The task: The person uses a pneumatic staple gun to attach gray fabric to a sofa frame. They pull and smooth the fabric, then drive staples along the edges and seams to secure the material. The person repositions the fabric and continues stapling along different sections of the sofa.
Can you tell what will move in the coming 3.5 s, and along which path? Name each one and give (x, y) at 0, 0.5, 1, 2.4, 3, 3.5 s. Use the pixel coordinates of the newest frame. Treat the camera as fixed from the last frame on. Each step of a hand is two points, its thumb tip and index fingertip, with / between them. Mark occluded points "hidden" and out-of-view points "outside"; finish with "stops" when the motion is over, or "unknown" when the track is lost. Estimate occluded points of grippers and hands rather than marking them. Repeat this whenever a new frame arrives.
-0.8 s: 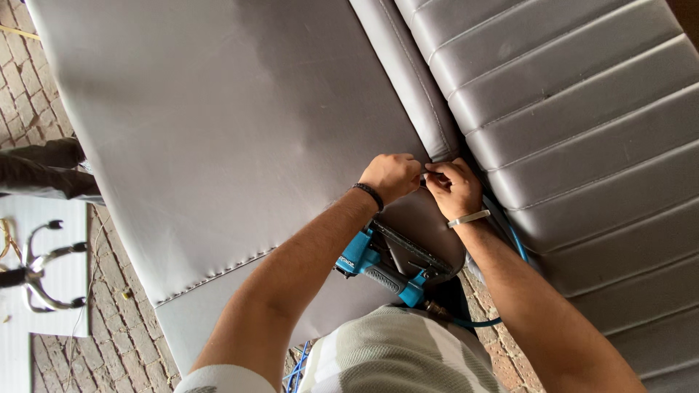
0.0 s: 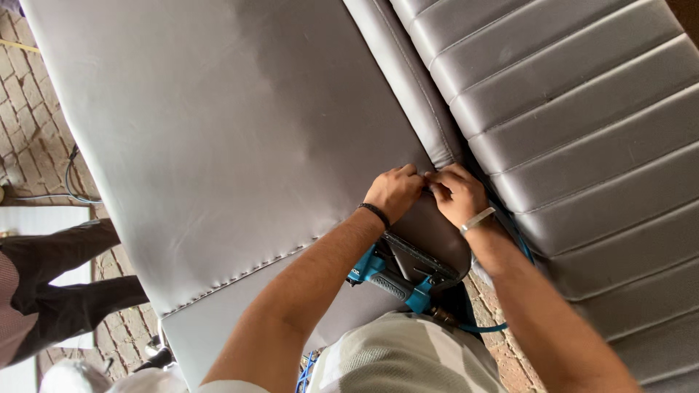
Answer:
blue pneumatic staple gun: (389, 276) (384, 270) (465, 214) (423, 211) (392, 231) (352, 250)
left hand: (417, 188)/(418, 184) (408, 188)/(417, 188) (409, 198)/(425, 188) (380, 227)/(382, 202) (337, 264)/(340, 241) (322, 294)/(325, 273)
right hand: (433, 180)/(429, 172) (393, 293)/(390, 271) (450, 236)/(459, 227) (414, 226)/(417, 229) (384, 240)/(396, 251) (345, 262)/(352, 266)

